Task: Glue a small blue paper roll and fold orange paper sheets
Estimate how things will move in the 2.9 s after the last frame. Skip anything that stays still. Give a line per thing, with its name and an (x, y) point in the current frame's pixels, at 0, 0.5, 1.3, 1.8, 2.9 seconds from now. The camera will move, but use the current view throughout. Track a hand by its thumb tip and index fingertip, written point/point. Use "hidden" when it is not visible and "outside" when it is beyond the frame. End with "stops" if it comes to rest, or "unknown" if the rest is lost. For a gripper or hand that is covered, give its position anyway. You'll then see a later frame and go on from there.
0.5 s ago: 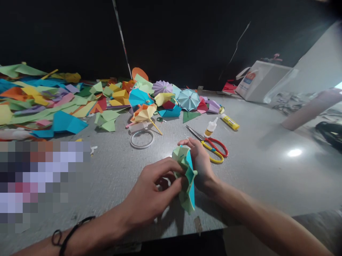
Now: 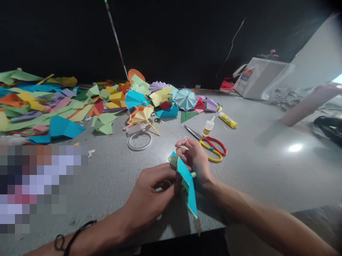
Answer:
green and blue paper umbrella: (185, 179) (185, 179) (183, 175) (186, 166) (188, 168)
left hand: (182, 181)/(190, 187) (181, 181)/(185, 190) (181, 178)/(183, 180) (184, 177)/(191, 193) (187, 177)/(189, 198)
right hand: (186, 137)/(178, 146) (184, 138)/(177, 147) (184, 140)/(179, 148) (192, 135)/(187, 144) (191, 138)/(187, 145)

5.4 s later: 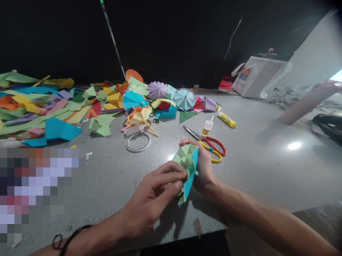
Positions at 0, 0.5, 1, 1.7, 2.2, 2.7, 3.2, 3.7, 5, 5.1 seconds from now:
green and blue paper umbrella: (189, 170) (189, 170) (189, 170) (189, 170) (189, 170) (188, 170) (184, 173) (180, 177) (155, 145) (147, 147)
left hand: (187, 182)/(198, 195) (186, 181)/(195, 197) (187, 183)/(197, 197) (186, 183)/(197, 196) (186, 181)/(195, 197) (187, 183)/(195, 198) (186, 180)/(189, 191) (185, 182)/(188, 179) (152, 150)/(160, 147) (159, 166)/(169, 164)

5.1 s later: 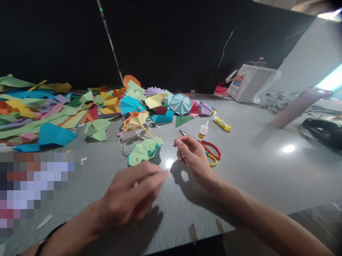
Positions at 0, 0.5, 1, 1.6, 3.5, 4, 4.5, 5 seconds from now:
creased blue paper sheet: (56, 134) (56, 134) (56, 134) hidden hidden (54, 128) (98, 151) (149, 176)
left hand: (153, 170)/(164, 168) (150, 181)/(158, 183) (141, 177)/(129, 196) (85, 131)/(87, 133) unknown
right hand: (175, 140)/(176, 144) (173, 158)/(175, 163) (172, 158)/(174, 163) stops

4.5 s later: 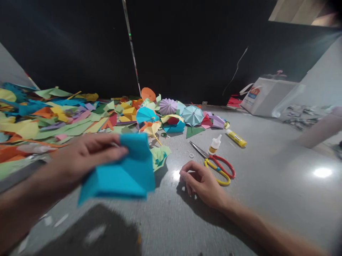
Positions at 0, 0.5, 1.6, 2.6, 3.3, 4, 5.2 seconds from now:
creased blue paper sheet: (117, 160) (158, 190) (167, 210) (166, 213) stops
right hand: (178, 173)/(182, 178) (179, 172)/(182, 177) (184, 169)/(186, 174) (181, 174)/(180, 173) (189, 168)/(182, 173) (180, 176)/(183, 175) (182, 175)/(194, 178)

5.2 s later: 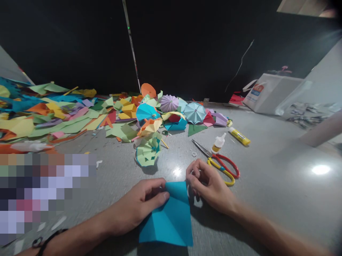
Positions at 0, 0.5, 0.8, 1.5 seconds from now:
right hand: (186, 175)/(198, 178) (185, 176)/(202, 180) (184, 175)/(191, 175) (184, 184)/(186, 181)

